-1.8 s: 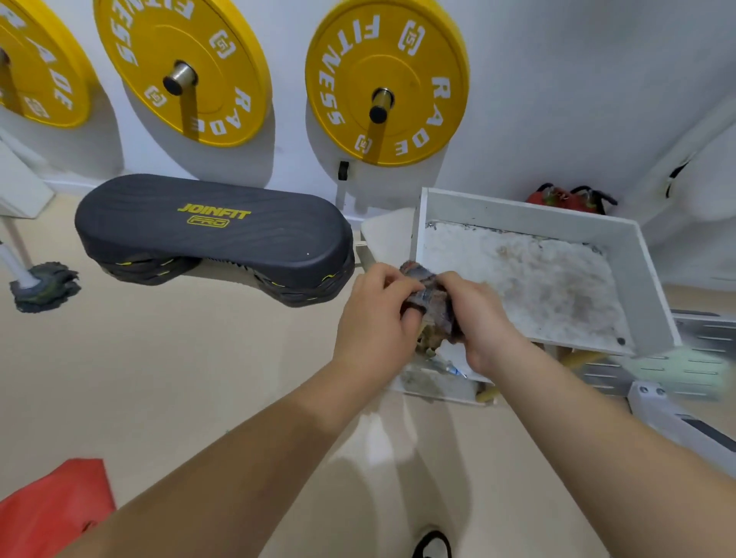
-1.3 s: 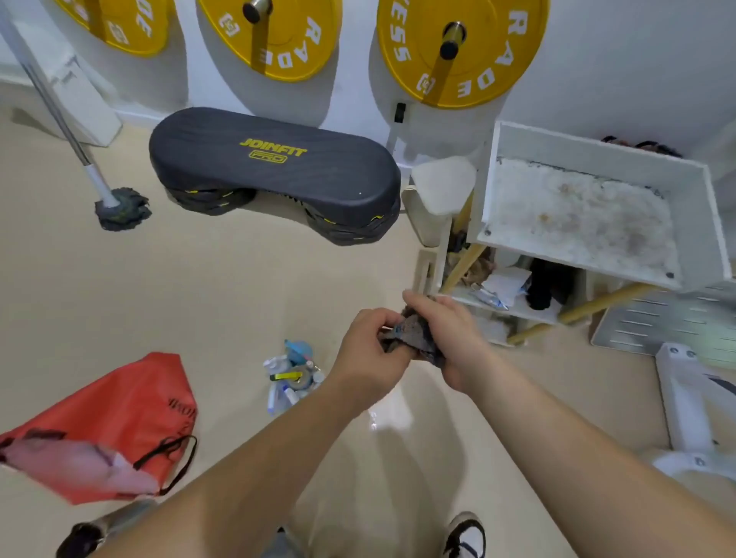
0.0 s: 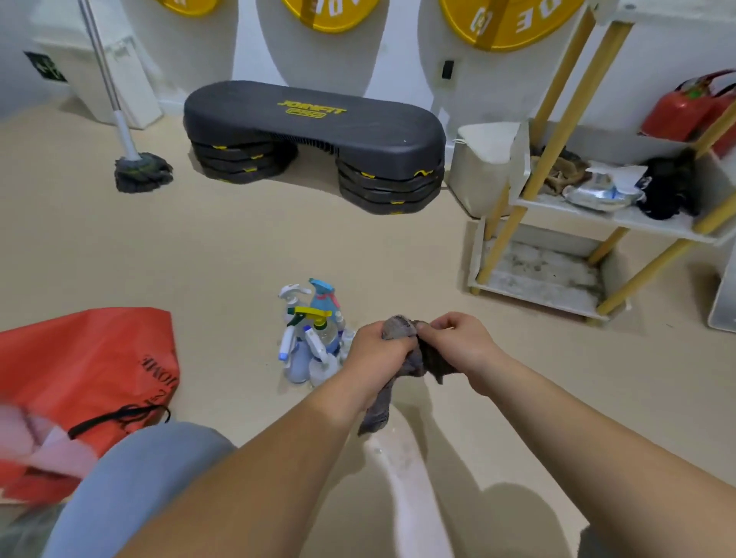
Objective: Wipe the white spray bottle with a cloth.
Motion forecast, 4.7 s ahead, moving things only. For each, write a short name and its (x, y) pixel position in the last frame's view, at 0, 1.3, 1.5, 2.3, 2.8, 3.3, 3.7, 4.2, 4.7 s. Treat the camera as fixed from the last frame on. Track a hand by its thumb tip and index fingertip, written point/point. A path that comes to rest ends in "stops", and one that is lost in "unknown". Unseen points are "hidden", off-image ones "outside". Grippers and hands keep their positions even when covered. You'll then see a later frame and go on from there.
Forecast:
gray striped cloth: (403, 359) (318, 393) (339, 366) (410, 352) (385, 225) (377, 326) (377, 343) (388, 308) (384, 309)
white spray bottle with blue trigger: (323, 361) (330, 365) (355, 336) (434, 302) (429, 321) (423, 345) (405, 342) (418, 336) (451, 362)
left hand: (410, 347)/(414, 350) (287, 341)/(297, 345) (312, 298)/(327, 305) (411, 228)/(415, 268) (376, 216)/(395, 244) (402, 263)/(405, 242) (391, 259)/(416, 267) (382, 261)/(404, 295) (380, 263)/(397, 286)
right hand: (416, 323)/(427, 333) (330, 355)/(327, 358) (354, 321)/(354, 329) (434, 268)/(420, 256) (412, 286)/(420, 289) (405, 305)/(392, 300) (387, 317)/(392, 313) (409, 305)/(405, 302) (400, 309)/(407, 309)

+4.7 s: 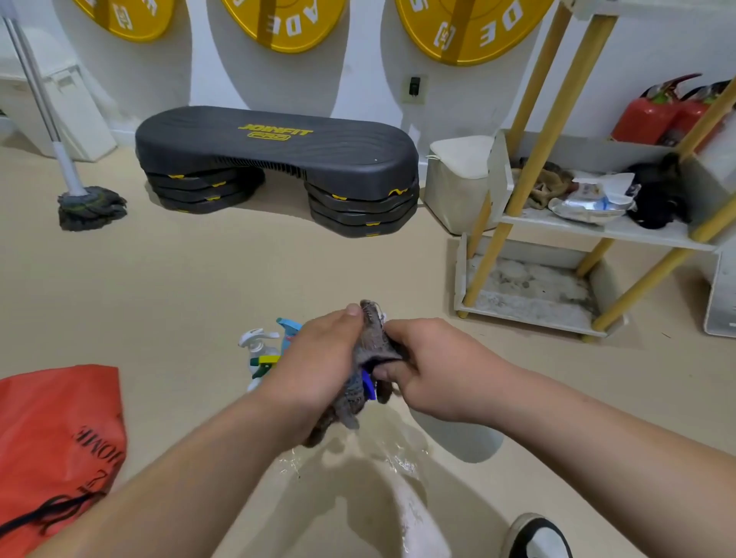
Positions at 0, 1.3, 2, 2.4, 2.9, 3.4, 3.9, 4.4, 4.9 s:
gray striped cloth: (362, 366) (329, 390) (326, 425) (396, 305) (345, 359) (405, 331) (422, 336) (403, 345) (389, 386)
white spray bottle with blue trigger: (451, 420) (436, 412) (433, 388) (432, 410) (424, 377) (431, 316) (439, 329) (421, 333) (418, 331)
left hand: (354, 308)/(378, 333) (320, 274)/(323, 310) (340, 291)/(343, 335) (374, 338)/(397, 296) (335, 287)/(349, 313) (425, 392)/(419, 344) (412, 367)/(435, 308) (396, 326)/(418, 312) (391, 341)/(407, 354)
right hand: (382, 366)/(391, 366) (371, 345)/(405, 356) (384, 328)/(425, 342) (386, 341)/(369, 338) (410, 303)/(425, 320) (412, 287)/(425, 310) (417, 270)/(433, 301) (410, 270)/(425, 299) (429, 252)/(432, 285)

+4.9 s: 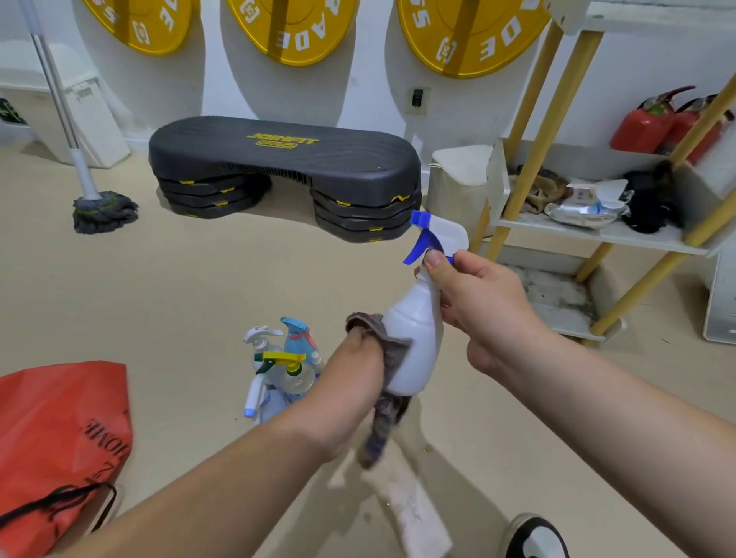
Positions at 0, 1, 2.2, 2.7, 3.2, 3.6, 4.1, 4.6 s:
gray striped cloth: (386, 374) (406, 363) (397, 362) (354, 351) (394, 327) (394, 340) (376, 370) (354, 390)
white spray bottle with blue trigger: (414, 322) (415, 315) (390, 334) (373, 363) (405, 318) (400, 317) (395, 336) (409, 309)
left hand: (388, 332)/(404, 345) (406, 331)/(402, 308) (387, 314)/(399, 321) (343, 285)/(372, 300) (402, 348)/(389, 305) (388, 329)/(404, 330) (364, 310)/(386, 324) (335, 330)/(360, 339)
right hand: (424, 247)/(428, 279) (404, 269)/(411, 295) (378, 280)/(389, 298) (384, 271)/(376, 294) (399, 281)/(395, 304) (399, 284)/(393, 294) (401, 277)/(394, 287) (459, 245)/(450, 248)

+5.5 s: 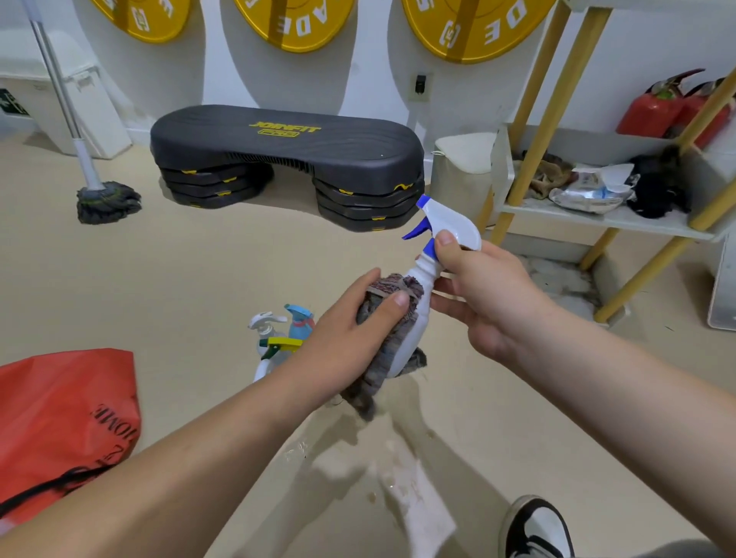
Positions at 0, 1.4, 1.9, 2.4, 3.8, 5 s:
gray striped cloth: (383, 339) (383, 338) (382, 357) (369, 348) (352, 339) (379, 378)
white spray bottle with blue trigger: (416, 301) (411, 310) (396, 330) (396, 328) (380, 344) (405, 333)
left hand: (404, 291)/(387, 267) (371, 290)/(393, 295) (368, 285)/(393, 309) (356, 275)/(371, 310) (375, 283)/(388, 289) (377, 299)/(397, 316)
right hand: (440, 233)/(431, 238) (428, 247)/(420, 250) (393, 267)/(380, 273) (407, 260)/(394, 268) (408, 250)/(410, 266) (402, 249)/(406, 248)

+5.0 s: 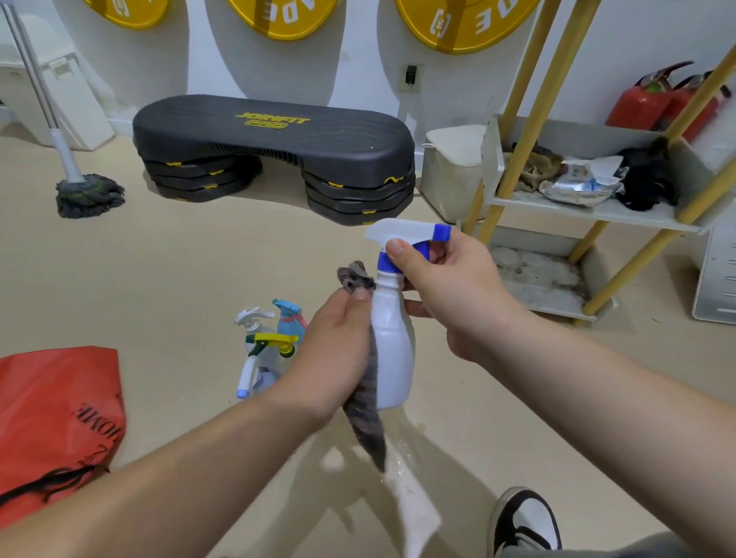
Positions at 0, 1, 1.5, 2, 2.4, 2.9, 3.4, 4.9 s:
gray striped cloth: (366, 374) (363, 341) (369, 327) (365, 352) (344, 368) (357, 366) (361, 287) (355, 371)
white spray bottle with blue trigger: (392, 328) (395, 312) (402, 300) (395, 308) (372, 326) (386, 325) (381, 322) (385, 315)
left hand: (363, 293)/(384, 310) (362, 290)/(382, 284) (360, 291)/(377, 290) (354, 293)/(371, 301) (344, 285)/(371, 302) (348, 292)/(369, 315) (377, 296)/(371, 292) (344, 300)/(365, 320)
right hand: (389, 242)/(393, 241) (415, 235)/(412, 236) (428, 229)/(425, 229) (416, 236)/(415, 234) (380, 252)/(380, 250) (399, 247)/(397, 244) (368, 257)/(373, 277) (410, 248)/(408, 251)

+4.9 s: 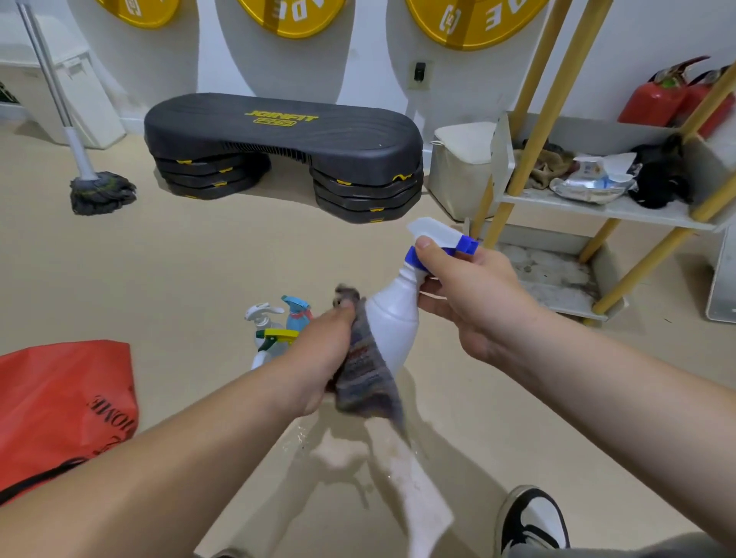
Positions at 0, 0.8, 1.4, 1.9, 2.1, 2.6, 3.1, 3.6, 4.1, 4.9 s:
gray striped cloth: (365, 366) (380, 371) (391, 363) (412, 293) (384, 377) (399, 365) (389, 340) (402, 323) (349, 330) (384, 338)
white spray bottle with blue trigger: (396, 311) (403, 330) (412, 330) (418, 303) (402, 315) (407, 307) (411, 303) (369, 273) (378, 313) (423, 335)
left hand: (354, 296)/(375, 316) (375, 288)/(405, 299) (383, 284)/(405, 287) (406, 303)/(418, 266) (359, 296)/(380, 302) (372, 299)/(388, 290) (365, 267)/(369, 298) (370, 251)/(393, 255) (350, 235)/(367, 269) (382, 301)/(382, 293)
right hand: (421, 244)/(418, 246) (396, 264)/(391, 272) (406, 261)/(400, 264) (413, 252)/(410, 253) (416, 249)/(416, 248) (419, 244)/(416, 251) (403, 260)/(404, 279) (370, 276)/(376, 284) (381, 268)/(385, 271) (396, 267)/(401, 294)

